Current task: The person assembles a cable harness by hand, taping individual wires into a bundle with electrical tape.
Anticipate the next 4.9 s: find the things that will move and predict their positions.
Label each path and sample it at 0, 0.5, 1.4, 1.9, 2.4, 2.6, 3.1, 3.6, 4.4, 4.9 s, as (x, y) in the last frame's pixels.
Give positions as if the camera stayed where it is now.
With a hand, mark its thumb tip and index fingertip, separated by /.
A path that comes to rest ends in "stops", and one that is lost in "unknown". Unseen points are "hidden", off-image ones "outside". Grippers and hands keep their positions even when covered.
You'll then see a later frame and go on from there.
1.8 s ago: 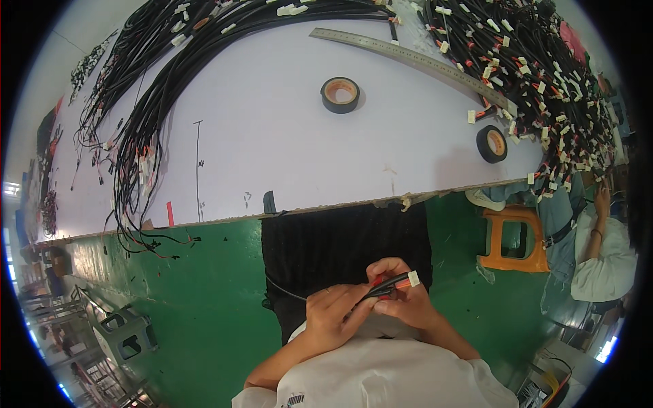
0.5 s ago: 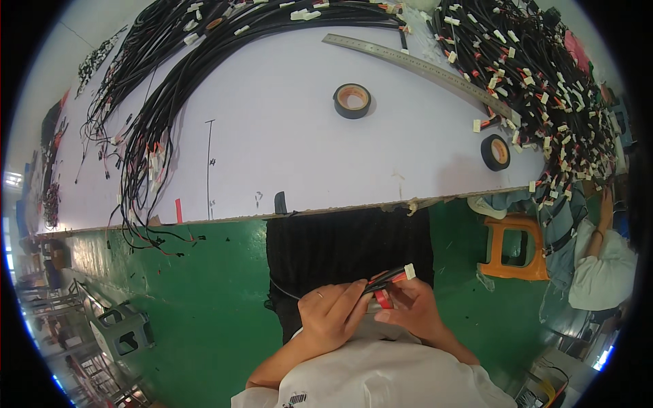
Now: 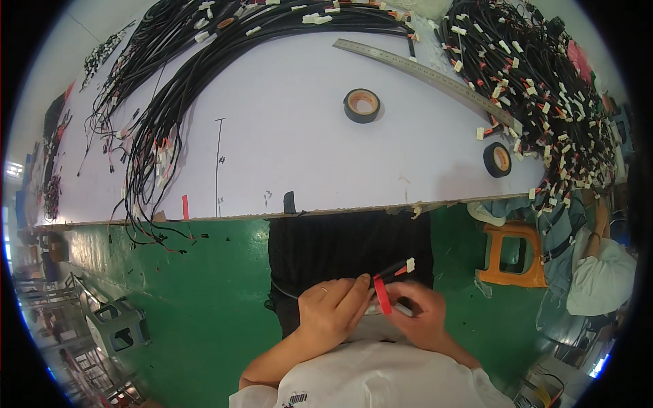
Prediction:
black cable harness with white connectors: (371, 280) (284, 297) (370, 292) (367, 281) (352, 255) (354, 253) (340, 256) (328, 276) (296, 236) (317, 231)
red tape roll: (383, 296) (391, 279) (376, 280) (387, 280) (375, 248) (377, 248) hidden hidden (443, 126) (443, 126)
left hand: (363, 292)/(364, 278) (368, 297)/(369, 284) (362, 294)/(367, 288) (369, 284)/(366, 278) (348, 264)/(346, 258) (350, 262)/(346, 258) (329, 261)/(326, 257) (334, 289)/(336, 270) (296, 247)/(312, 236) (311, 232)/(328, 214)
right hand: (383, 314)/(383, 293) (391, 289)/(403, 286) (389, 273)/(387, 274) (374, 294)/(370, 270) (362, 266)/(360, 258) (360, 266)/(359, 260) (382, 285)/(391, 284) (416, 132)/(416, 119) (419, 21)/(420, 22) (450, 20)/(447, 19)

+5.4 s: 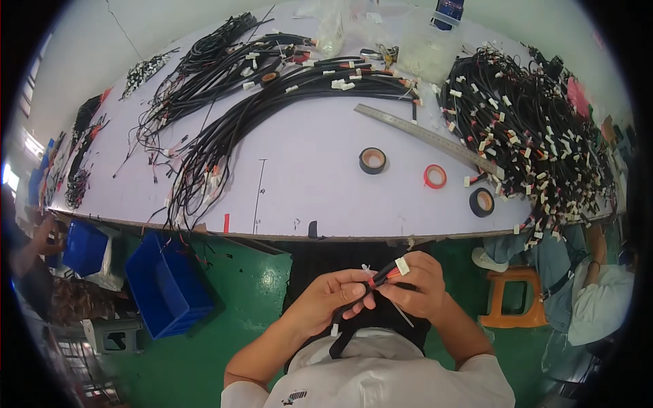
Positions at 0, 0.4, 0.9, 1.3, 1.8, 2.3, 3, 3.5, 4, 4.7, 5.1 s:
black cable harness with white connectors: (365, 289) (369, 286) (370, 281) (371, 280) (373, 283) (367, 287) (364, 310) (362, 314) (369, 310) (371, 321) (371, 315)
white zip tie: (396, 307) (379, 311) (374, 286) (379, 285) (376, 284) (363, 273) (372, 293) (371, 304) (376, 302) (380, 314) (380, 305)
left hand: (362, 285)/(375, 275) (361, 289)/(370, 277) (365, 286)/(370, 270) (367, 287)/(371, 271) (368, 288)/(372, 271) (365, 291)/(368, 277) (364, 314)/(369, 302) (362, 320)/(360, 302) (368, 315)/(371, 299) (367, 325)/(373, 313) (374, 320)/(376, 303)
right hand: (386, 287)/(388, 286) (383, 301)/(380, 299) (383, 302)/(382, 297) (384, 297)/(389, 294) (381, 297)/(387, 295) (431, 281)/(427, 284) (373, 284)/(366, 290) (371, 287)/(370, 291) (375, 282)/(369, 285) (392, 285)/(383, 293) (388, 278)/(380, 287)

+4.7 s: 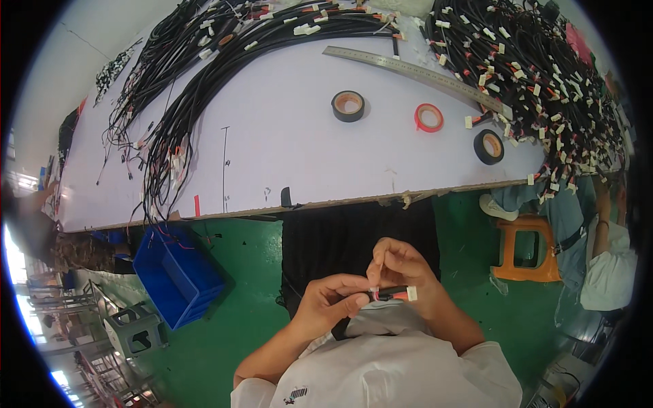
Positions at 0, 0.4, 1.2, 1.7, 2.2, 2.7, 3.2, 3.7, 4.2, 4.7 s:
black cable harness with white connectors: (367, 295) (367, 288) (358, 307) (319, 262) (312, 252) (357, 262) (398, 245) (402, 262) (397, 251) (391, 241)
white zip tie: (375, 288) (375, 278) (378, 303) (286, 218) hidden hidden hidden hidden hidden hidden
left hand: (363, 300)/(369, 285) (371, 294)/(372, 273) (369, 313)/(375, 305) (310, 237)/(287, 199) (169, 266)/(170, 250) (307, 264)/(301, 239) (382, 250)/(394, 246) (390, 260)/(398, 267) (391, 257)/(399, 262) (386, 246)/(402, 237)
right hand: (387, 253)/(377, 263) (381, 245)/(373, 256) (373, 274)/(368, 282) (330, 303)/(311, 269) (436, 251)/(435, 236) (416, 254)/(409, 245) (448, 251)/(435, 226) (446, 224)/(442, 215) (464, 138)/(462, 117) (480, 146)/(478, 136)

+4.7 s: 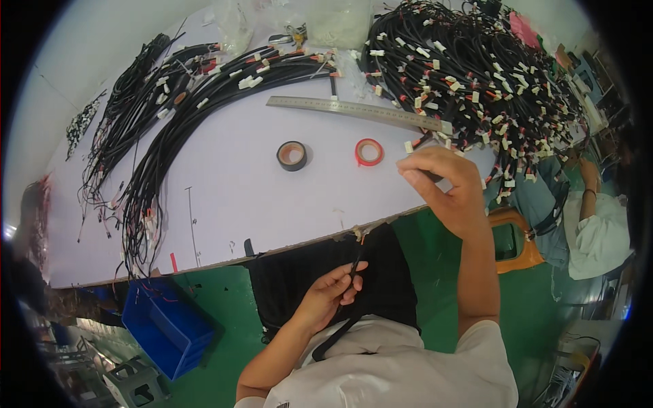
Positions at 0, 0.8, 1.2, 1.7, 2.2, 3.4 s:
black cable harness with white connectors: (353, 271) (350, 282) (355, 283) (349, 291) (359, 290) (356, 306)
black tape roll: (433, 174) (420, 245) (378, 292) (372, 296) (378, 294) (371, 302)
left hand: (349, 277)/(364, 266) (360, 293)/(363, 275) (353, 292)/(365, 274) (367, 304)/(361, 284) (367, 299)/(366, 285) (354, 308)/(345, 275)
right hand: (414, 174)/(410, 165) (426, 260)/(405, 237) (381, 297)/(372, 292) (390, 276)/(358, 284) (372, 313)/(374, 270) (376, 320)/(362, 286)

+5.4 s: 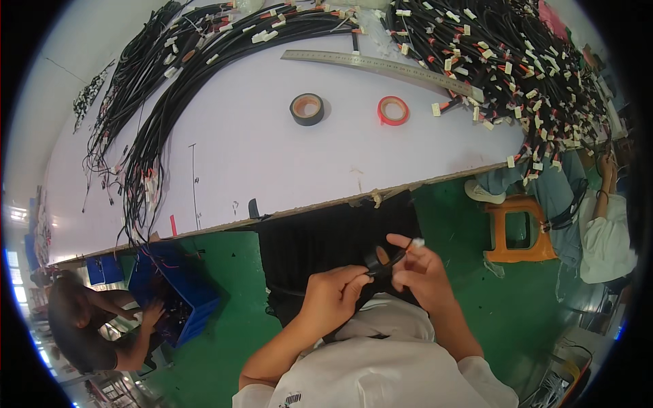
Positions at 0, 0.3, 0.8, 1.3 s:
black cable harness with white connectors: (371, 273) (363, 280) (363, 269) (358, 286)
black tape roll: (377, 262) (368, 272) (357, 251) (372, 279)
left hand: (362, 276)/(363, 275) (360, 285)/(362, 292) (352, 275)/(352, 273) (358, 290)/(361, 294)
right hand: (396, 286)/(393, 237) (373, 294)/(360, 255) (407, 298)/(382, 283) (368, 300)/(356, 270)

